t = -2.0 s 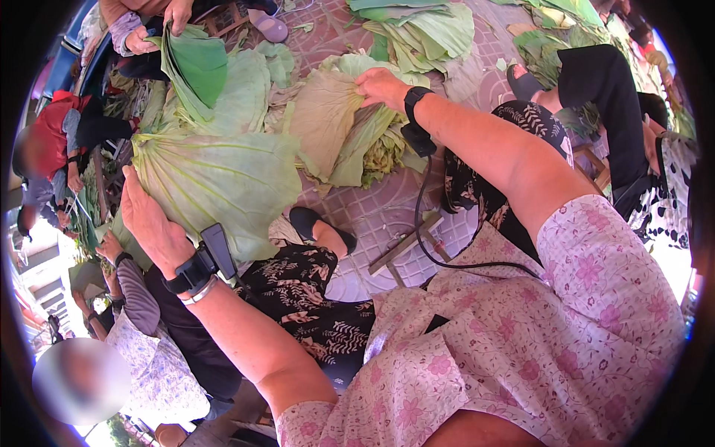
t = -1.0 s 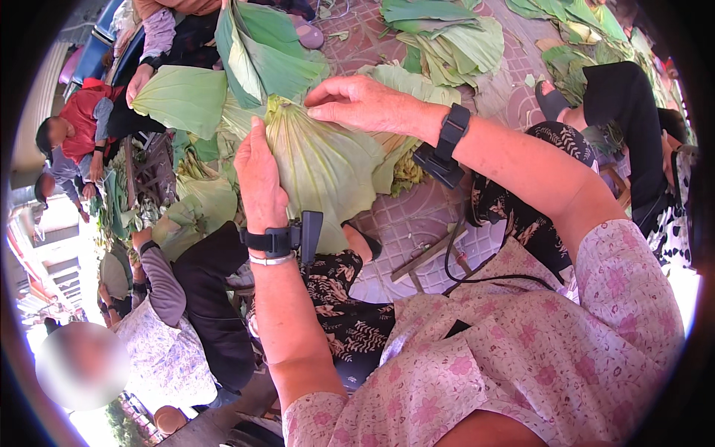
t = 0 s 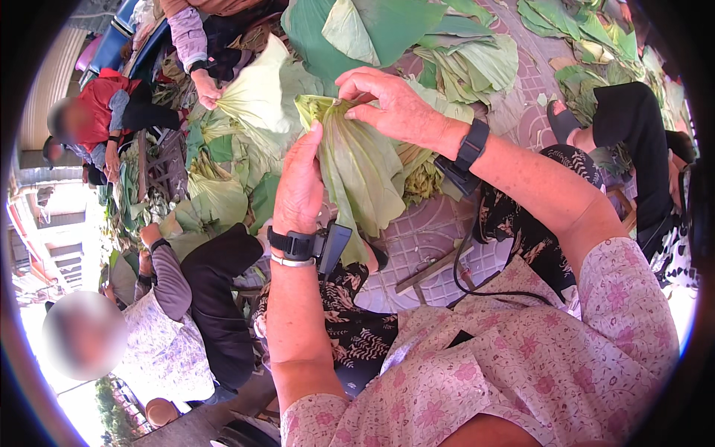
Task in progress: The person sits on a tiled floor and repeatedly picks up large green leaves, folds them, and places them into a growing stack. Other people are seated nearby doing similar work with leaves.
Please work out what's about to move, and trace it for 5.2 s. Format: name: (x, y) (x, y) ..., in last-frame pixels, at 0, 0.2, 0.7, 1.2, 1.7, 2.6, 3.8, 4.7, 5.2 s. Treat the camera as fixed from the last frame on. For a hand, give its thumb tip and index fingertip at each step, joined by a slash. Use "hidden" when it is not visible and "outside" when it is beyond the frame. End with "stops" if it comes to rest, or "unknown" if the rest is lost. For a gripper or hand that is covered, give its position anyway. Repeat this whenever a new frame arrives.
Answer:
large green lotus leaf bunch: (352, 162) (352, 162) (314, 117) (300, 133) (252, 165) (276, 161) (347, 167) (252, 168) (265, 163)
pale green lotus leaf: hidden hidden (360, 170) (370, 173) (401, 116) (382, 147) (401, 178) stops
pale green lotus leaf: hidden hidden hidden hidden hidden hidden (389, 165) (353, 129) (358, 144)
left hand: (313, 124)/(335, 119) (316, 124)/(336, 118) (311, 125)/(327, 120) (283, 132)/(296, 128) (200, 162)/(210, 155) (224, 152)/(232, 144) (320, 137)/(326, 130) (191, 172)/(197, 168) (202, 166)/(207, 162)
right hand: (355, 112)/(349, 102) (357, 113)/(350, 103) (353, 122)/(347, 113) (367, 128)/(357, 116) (377, 54)/(377, 46) (428, 131)/(429, 134) (362, 134)/(357, 113) (377, 89)/(381, 94) (380, 120)/(384, 124)

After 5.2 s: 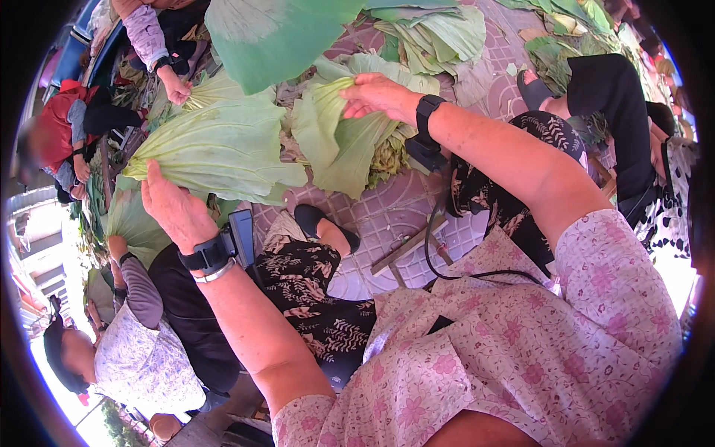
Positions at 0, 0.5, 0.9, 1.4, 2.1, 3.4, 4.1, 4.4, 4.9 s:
large green lotus leaf bunch: (218, 151) (219, 147) (230, 146) (248, 135) (282, 115) (296, 171) (298, 166) (224, 164) (228, 166)
pale green lotus leaf: (318, 121) (331, 125) (340, 119) (343, 114) (343, 114) (343, 114) (343, 114) (343, 114) hidden
pale green lotus leaf: hidden hidden hidden hidden (341, 160) (353, 152) (332, 125) (318, 88) (342, 120)
left hand: (153, 162)/(159, 157) (156, 155)/(161, 153) (166, 149)/(171, 145) (207, 125)/(211, 116) (273, 117)/(283, 108) (303, 124)/(302, 111) (284, 115)/(285, 104) (172, 134)/(169, 125) (172, 138)/(170, 128)
right hand: (340, 93)/(345, 98) (368, 90)/(373, 93) (387, 99)/(389, 104) (372, 76)/(374, 72) (302, 113)/(306, 108) (319, 79)/(315, 82) (321, 62)/(320, 64) (315, 47)/(306, 48) (392, 84)/(391, 78)

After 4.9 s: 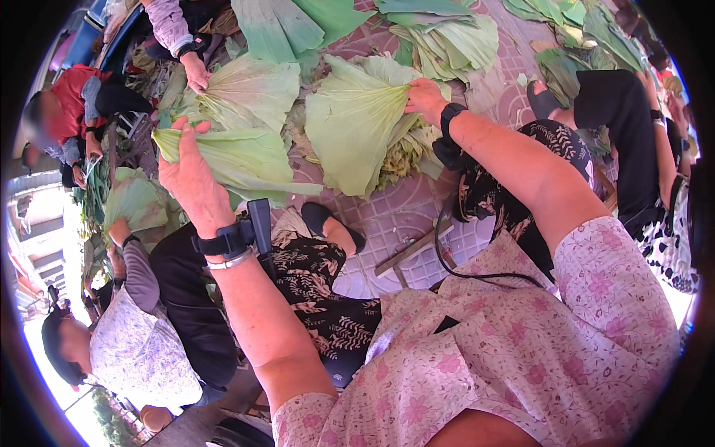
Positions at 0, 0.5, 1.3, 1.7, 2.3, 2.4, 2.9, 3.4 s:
large green lotus leaf bunch: (240, 160) (246, 163) (356, 158) (372, 138) (382, 118) (385, 109) (380, 103) (352, 130)
pale green lotus leaf: (352, 123) (357, 125) (368, 74) stops
left hand: (186, 128)/(184, 118) (195, 127)/(193, 118) (316, 113)/(323, 105) (347, 117)/(346, 110) (352, 126)/(351, 122) (353, 130)/(351, 126) (313, 125)/(302, 125) (298, 105)/(313, 97)
right hand: (402, 89)/(402, 84) (406, 100)/(406, 100) (343, 114)/(339, 107) (351, 105)/(348, 103) (369, 60)/(369, 62) (375, 46)/(371, 49) (391, 32)/(392, 30) (348, 122)/(345, 99)

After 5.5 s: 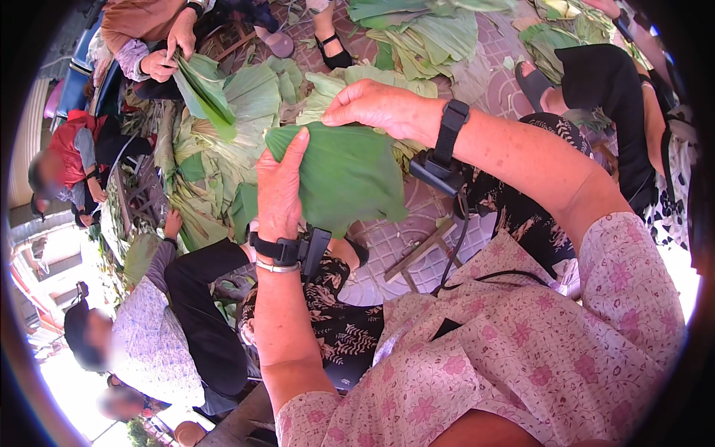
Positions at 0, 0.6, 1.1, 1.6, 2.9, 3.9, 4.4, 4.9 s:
large green lotus leaf bunch: (341, 173) (335, 176) (337, 173) (329, 173) (319, 178) (330, 180) stops
left hand: (304, 132)/(305, 129) (290, 135)/(294, 133) (288, 133)/(290, 132) (271, 136)/(272, 133) (262, 139)/(263, 137) (283, 138)/(285, 138) (290, 138)/(292, 137) (292, 141)/(294, 142)
right hand: (324, 123)/(325, 125) (329, 120)/(331, 120) (331, 125)/(335, 116) (338, 107)/(344, 107) (325, 134)/(329, 129) (322, 125)/(324, 129) (339, 113)/(343, 119) (344, 143)/(348, 141)

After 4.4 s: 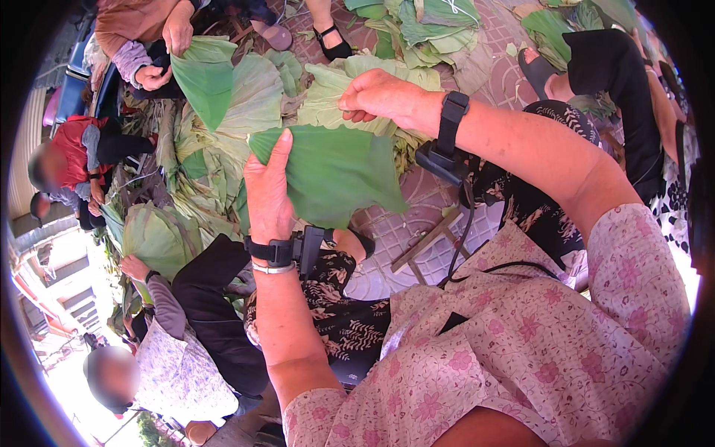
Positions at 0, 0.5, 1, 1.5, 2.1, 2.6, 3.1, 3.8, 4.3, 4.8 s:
large green lotus leaf bunch: (333, 173) (329, 176) (329, 182) (345, 180) (350, 176) (337, 180) (337, 173) (346, 180) (347, 178) (352, 187)
left hand: (287, 135)/(290, 133) (290, 138)/(292, 139) (289, 140)/(293, 139) (315, 143)/(316, 140) (320, 139)/(322, 136) (310, 140)/(311, 140) (307, 135)/(307, 136) (315, 139)/(316, 141) (315, 139)/(316, 141) (326, 144)/(328, 142)
right hand: (337, 106)/(342, 112) (344, 137)/(348, 135) (356, 137)/(365, 134) (327, 139)/(331, 133) (330, 132)/(333, 133) (339, 140)/(347, 135) (333, 122)/(336, 125) (334, 133)/(338, 135) (331, 124)/(336, 130) (332, 137)/(335, 138)

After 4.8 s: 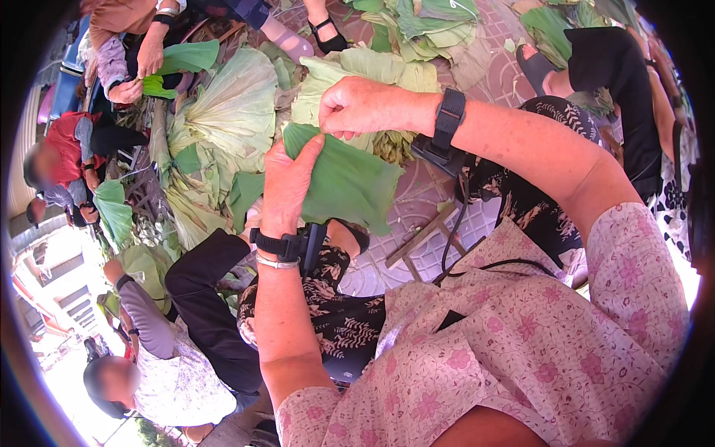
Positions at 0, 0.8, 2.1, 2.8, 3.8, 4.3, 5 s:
large green lotus leaf bunch: (346, 181) (331, 183) (342, 97) (312, 93) (323, 135) (324, 136) (335, 119)
left hand: (321, 136)/(322, 134) (290, 137)/(292, 137) (300, 119)/(334, 130) (254, 137)/(250, 130) (245, 149)/(233, 140) (255, 144)/(244, 134) (254, 141)/(245, 131)
right hand: (327, 129)/(330, 130) (369, 142)/(374, 140) (322, 55)/(320, 73) (328, 47)/(325, 44) (337, 87)/(339, 90) (327, 90)/(332, 94) (358, 99)/(367, 102)

